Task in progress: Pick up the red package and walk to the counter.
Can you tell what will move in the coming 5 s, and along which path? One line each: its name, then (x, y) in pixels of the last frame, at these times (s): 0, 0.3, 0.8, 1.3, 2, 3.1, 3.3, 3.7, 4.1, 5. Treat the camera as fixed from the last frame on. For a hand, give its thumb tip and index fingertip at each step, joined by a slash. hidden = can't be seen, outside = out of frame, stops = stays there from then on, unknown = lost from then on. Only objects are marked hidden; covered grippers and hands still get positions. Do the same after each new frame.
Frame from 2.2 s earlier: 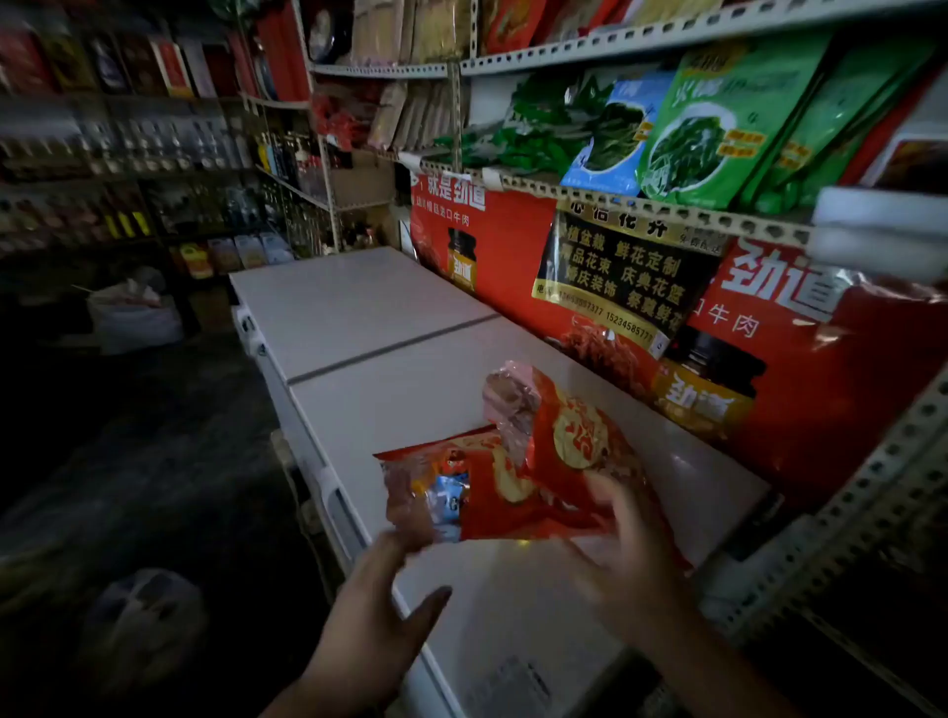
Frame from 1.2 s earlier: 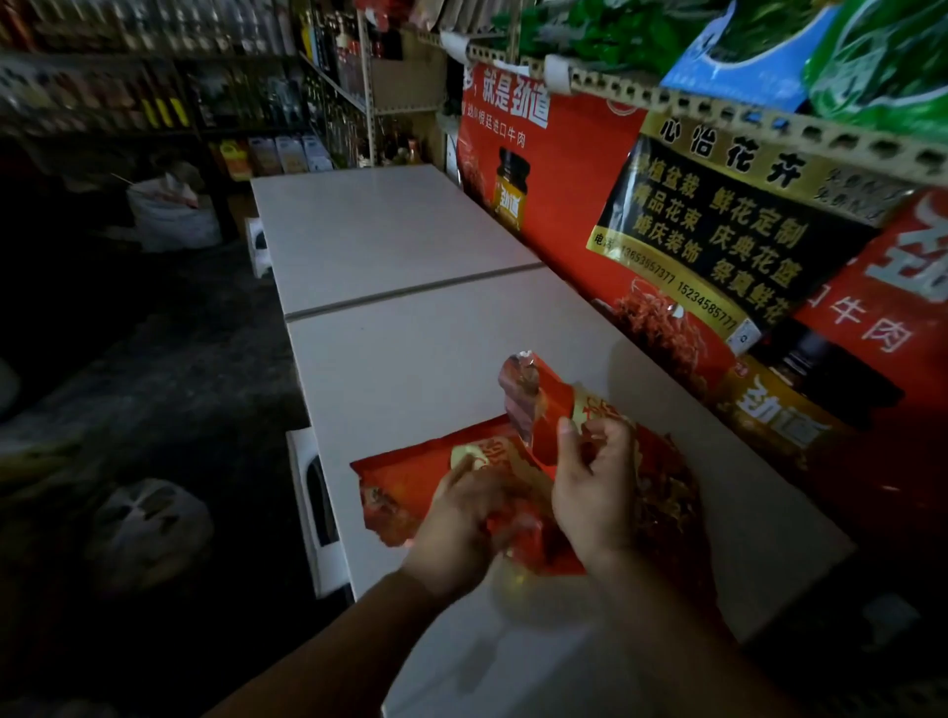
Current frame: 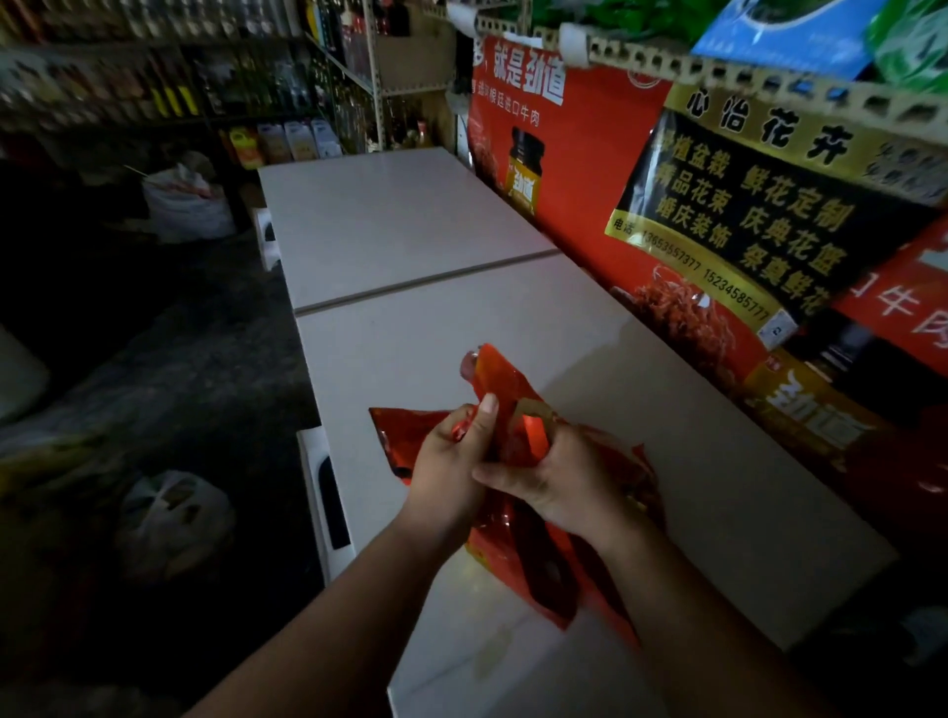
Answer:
red candy bag: (486, 511) (396, 581) outside hidden hidden hidden hidden hidden hidden hidden
red candy bag: (578, 477) (501, 517) outside hidden hidden hidden hidden hidden hidden hidden
left hand: (492, 398)/(513, 423) (395, 433)/(407, 490) outside unknown
right hand: (474, 467)/(487, 424) (458, 481)/(444, 479) outside unknown

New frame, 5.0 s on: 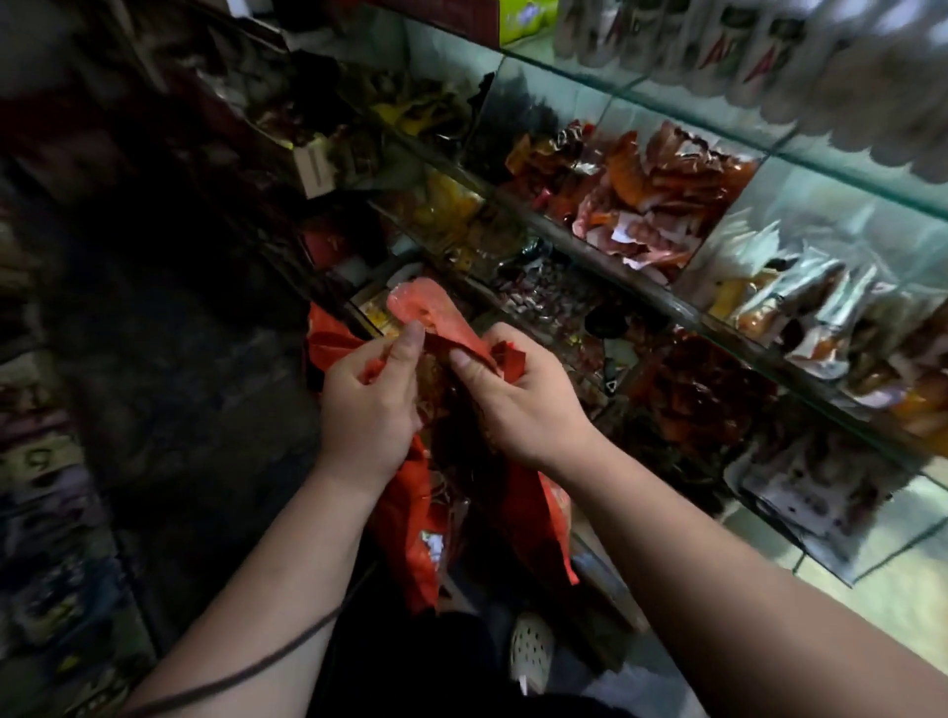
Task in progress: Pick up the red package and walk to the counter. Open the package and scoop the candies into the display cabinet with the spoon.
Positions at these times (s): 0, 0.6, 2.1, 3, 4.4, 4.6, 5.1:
red candy bag: (410, 471) (441, 322) (459, 366) (458, 340) (435, 353) stops
red candy bag: (507, 452) (513, 282) (484, 365) (498, 377) (485, 383) (477, 377) (497, 383)
left hand: (413, 322)/(401, 400) (448, 193)/(441, 256) (474, 298)/(488, 316) (479, 332)/(480, 348) (478, 346)/(473, 369) (490, 351)/(486, 348) (492, 373)/(485, 378)
right hand: (452, 349)/(480, 376) (468, 233)/(497, 255) (497, 366)/(494, 364) (522, 379)/(519, 388) (498, 376)/(502, 384) (500, 366)/(504, 380) (556, 393)/(550, 406)

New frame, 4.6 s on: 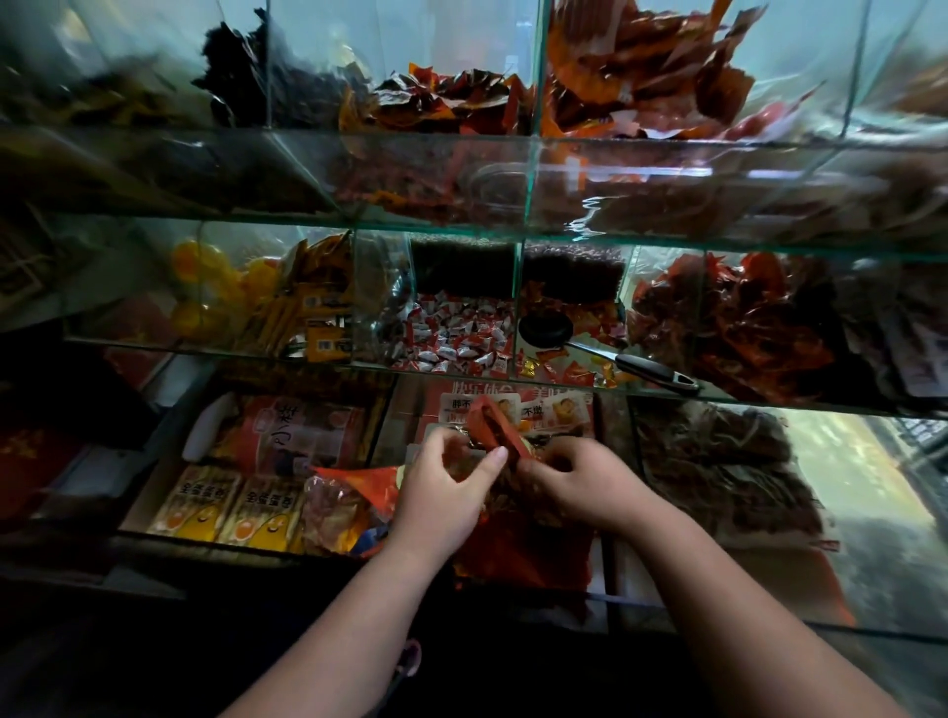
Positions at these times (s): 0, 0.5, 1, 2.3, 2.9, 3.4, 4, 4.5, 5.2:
red candy bag: (521, 503) (550, 490) (581, 477) (543, 477) (553, 467) (553, 467) (553, 467) (553, 467) (545, 462)
black ladle with metal stem: (604, 354) (604, 354) (604, 354) (604, 354) (613, 353) (604, 342) (612, 353) (657, 429) (637, 488)
left hand: (501, 445)/(475, 445) (495, 478)/(491, 493) (503, 502)/(492, 506) (480, 494)/(455, 460) (538, 393)/(540, 395) (530, 345)/(530, 348) (542, 359)/(537, 348) (550, 363)/(555, 368) (544, 516)/(548, 513)
right hand: (516, 458)/(534, 474) (626, 440)/(632, 464) (648, 409)/(650, 438) (600, 462)/(631, 409) (652, 347)/(687, 354) (621, 330)/(637, 338) (624, 368)/(627, 349) (754, 460)/(723, 431) (651, 500)/(643, 482)

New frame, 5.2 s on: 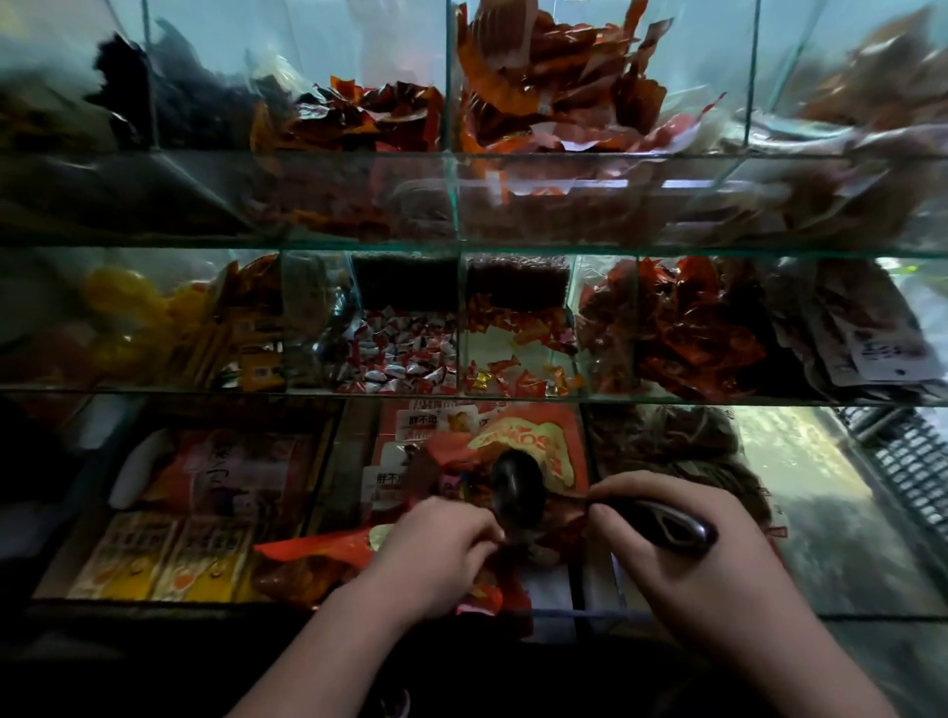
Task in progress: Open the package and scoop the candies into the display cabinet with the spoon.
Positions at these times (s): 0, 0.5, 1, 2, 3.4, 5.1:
red candy bag: (496, 481) (507, 498) (508, 488) (503, 501) (504, 503) (484, 507)
black ladle with metal stem: (585, 503) (568, 471) (556, 510) (556, 519) (637, 528) (577, 546)
left hand: (497, 539)/(502, 534) (525, 574)/(518, 576) (476, 507)/(454, 455) (469, 528)/(440, 475) (501, 486)/(489, 442) (409, 495)/(424, 465)
right hand: (593, 519)/(584, 501) (566, 478)/(563, 464) (544, 517)/(548, 511) (595, 488)/(579, 507) (672, 503)/(684, 557) (551, 557)/(565, 554)

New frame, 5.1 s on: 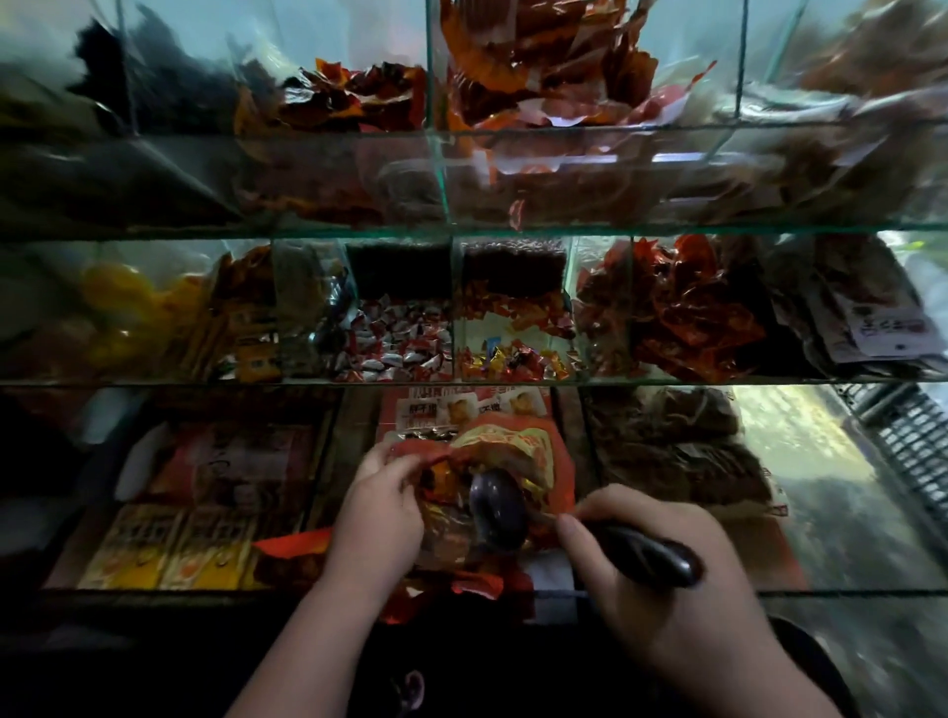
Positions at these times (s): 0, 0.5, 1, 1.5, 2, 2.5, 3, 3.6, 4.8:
red candy bag: (481, 491) (483, 482) (496, 484) (496, 484) (496, 484) (496, 484) (486, 487) (488, 479) (502, 489)
black ladle with metal stem: (570, 526) (508, 472) (566, 498) (626, 516) (669, 414) (603, 360) (589, 519) (522, 482) (636, 512)
left hand: (406, 480)/(421, 451) (400, 473)/(387, 418) (445, 486)/(453, 450) (490, 468)/(470, 424) (519, 363)/(518, 341) (474, 351)/(488, 350) (418, 477)/(419, 470) (441, 509)/(415, 432) (516, 484)/(503, 454)
right hand: (544, 536)/(559, 533) (509, 457)/(503, 469) (610, 465)/(592, 483) (670, 495)/(666, 526) (728, 407)/(696, 413) (598, 377)/(592, 367) (590, 505)/(589, 500) (523, 474)/(525, 493) (696, 457)/(663, 498)

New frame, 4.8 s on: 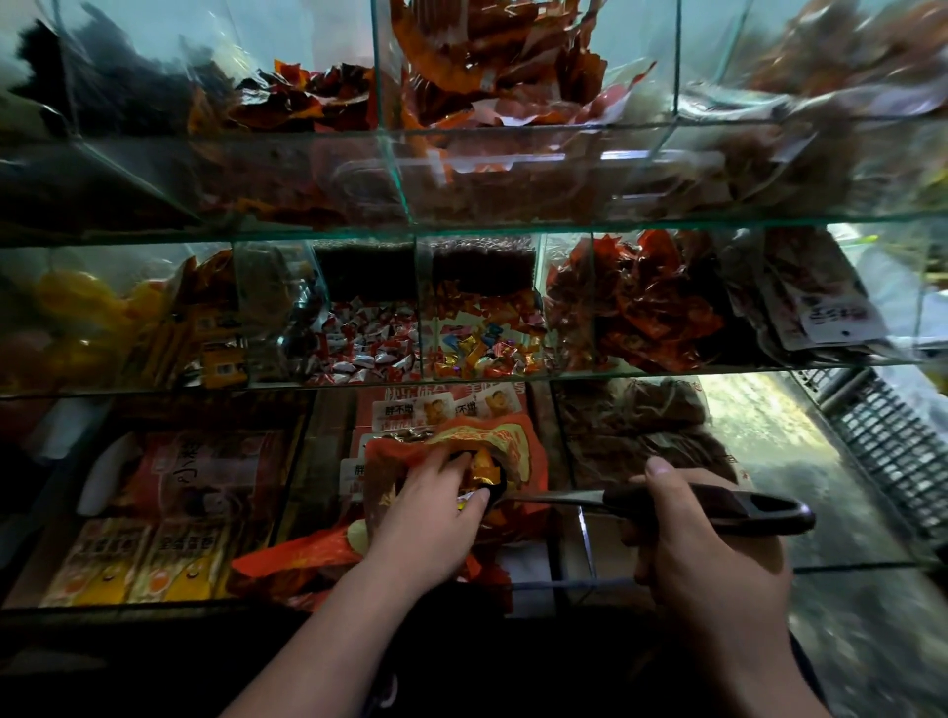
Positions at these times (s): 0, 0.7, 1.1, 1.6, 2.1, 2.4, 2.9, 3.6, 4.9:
black ladle with metal stem: (595, 499) (636, 375) (551, 348) (629, 473) (483, 476) (507, 478) (585, 482) (630, 395) (488, 477)
left hand: (486, 479)/(474, 450) (515, 336)/(498, 306) (460, 378)/(463, 361) (425, 438)/(427, 424) (415, 489)/(392, 433) (419, 502)/(386, 438) (478, 490)/(467, 459) (489, 356)/(488, 335) (428, 494)/(401, 436)
right hand: (651, 443)/(620, 484) (706, 352)/(646, 370) (542, 377)/(542, 355) (725, 480)/(666, 467) (474, 475)/(479, 480) (536, 451)/(523, 462) (631, 433)/(620, 487) (696, 366)/(642, 385) (474, 492)/(476, 473)

